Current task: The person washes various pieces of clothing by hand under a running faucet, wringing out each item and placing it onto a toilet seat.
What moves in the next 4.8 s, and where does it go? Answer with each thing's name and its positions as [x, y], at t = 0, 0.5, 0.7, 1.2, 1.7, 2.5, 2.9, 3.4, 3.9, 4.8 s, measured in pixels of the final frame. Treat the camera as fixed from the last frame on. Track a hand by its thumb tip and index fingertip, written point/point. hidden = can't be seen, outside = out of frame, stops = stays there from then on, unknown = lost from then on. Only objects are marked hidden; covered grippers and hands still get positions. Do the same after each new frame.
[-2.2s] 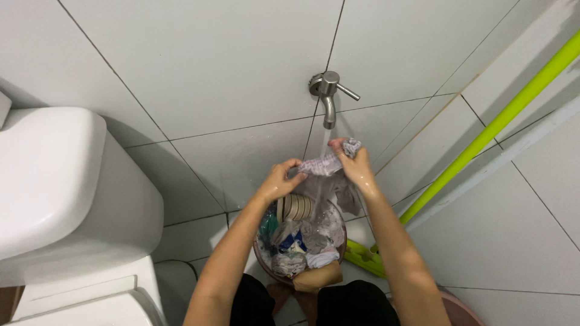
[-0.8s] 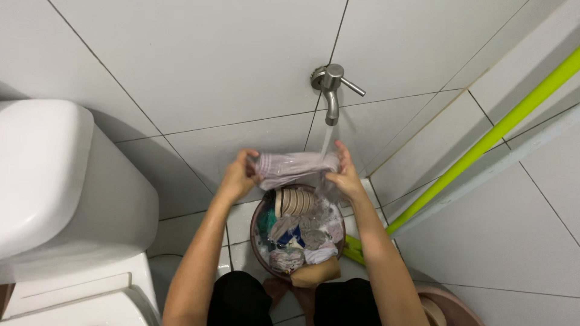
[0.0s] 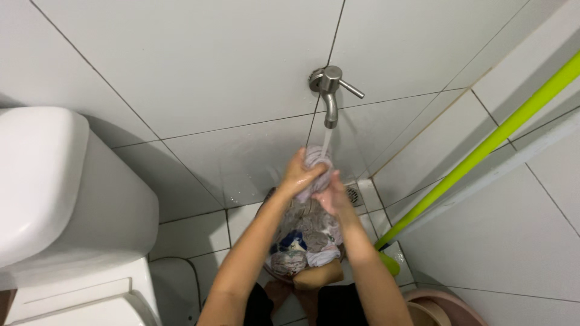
pale lilac checked garment: [315, 170] [320, 180] [316, 188] [322, 173] [317, 181] [316, 182] [304, 224] [302, 205] [316, 206] [313, 193]
left hand: [323, 166]/[315, 155] [292, 146]/[327, 152] [327, 173]/[333, 169] [323, 175]/[324, 163] [326, 149]/[315, 152] [308, 138]/[316, 121] [307, 212]/[319, 209] [288, 211]/[293, 197] [319, 195]/[341, 189] [319, 199]/[316, 184]
right hand: [329, 176]/[311, 169] [321, 183]/[301, 178] [324, 189]/[299, 189] [296, 189]/[304, 180] [299, 193]/[306, 180] [310, 197]/[308, 184] [309, 232]/[291, 215] [293, 215]/[311, 197] [311, 224]/[296, 207] [299, 200]/[304, 193]

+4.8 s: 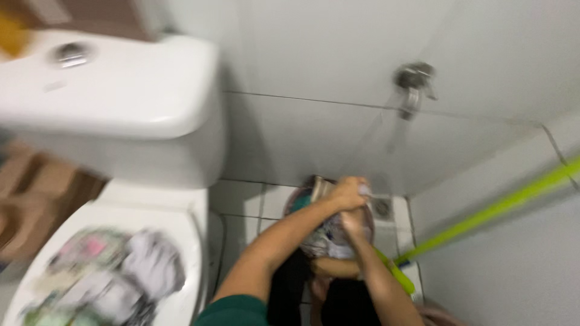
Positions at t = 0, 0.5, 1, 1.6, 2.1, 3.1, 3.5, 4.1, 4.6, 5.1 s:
pale lilac checked garment: [362, 191] [308, 197] [82, 281] [104, 303] [104, 303] hidden hidden hidden hidden hidden
beige striped garment: [320, 189] [320, 189] [320, 189] [320, 189] [320, 189] [320, 189] [320, 189] [320, 189] [347, 204] [354, 204]
teal garment: [300, 203] [300, 203] [300, 203] [300, 203] [300, 203] [300, 203] [300, 203] [300, 203] [332, 204] [335, 226]
gray garment: [349, 236] [349, 236] [349, 236] [349, 236] [349, 236] [329, 225] [328, 221] [353, 229] stops
left hand: [367, 198]/[367, 184] [317, 205]/[312, 160] [95, 272]/[99, 225] [199, 233]/[208, 209] [339, 231]/[343, 218] [339, 248]/[335, 246] [361, 253]/[361, 238] [331, 207]/[321, 198] [322, 212]/[322, 202] [328, 229]/[322, 214]
right hand: [342, 196]/[346, 192] [306, 226]/[308, 195] [259, 284]/[259, 248] [293, 273]/[288, 241] [369, 217]/[371, 203] [391, 229]/[391, 220] [394, 230]/[392, 219] [385, 226]/[386, 216] [382, 230]/[384, 221] [378, 229]/[381, 221]

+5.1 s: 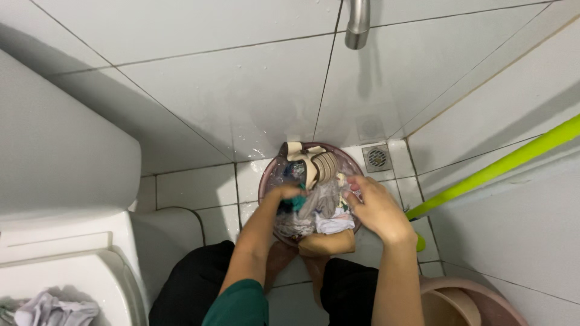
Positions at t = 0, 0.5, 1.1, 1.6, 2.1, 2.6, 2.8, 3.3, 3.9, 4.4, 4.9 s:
multicolored floral garment: hidden hidden [303, 176] [338, 174] [335, 174] [331, 152] [331, 149] [334, 147] [351, 133] [339, 133] [342, 152]
dark blue garment: [292, 170] [292, 170] [289, 192] [303, 207] [292, 196] [273, 209] stops
left hand: [310, 194]/[303, 178] [300, 171]/[286, 163] [302, 166]/[295, 162] [341, 156]/[315, 162] [315, 185]/[313, 173] unknown
right hand: [346, 194]/[350, 181] [344, 194]/[347, 182] [343, 193]/[347, 178] [338, 179]/[344, 148] [343, 171]/[347, 165] [334, 146]/[339, 140] [329, 138]/[335, 135] [325, 139]/[327, 121] [376, 129]/[368, 128] [356, 125]/[347, 120] [389, 81]/[400, 57]

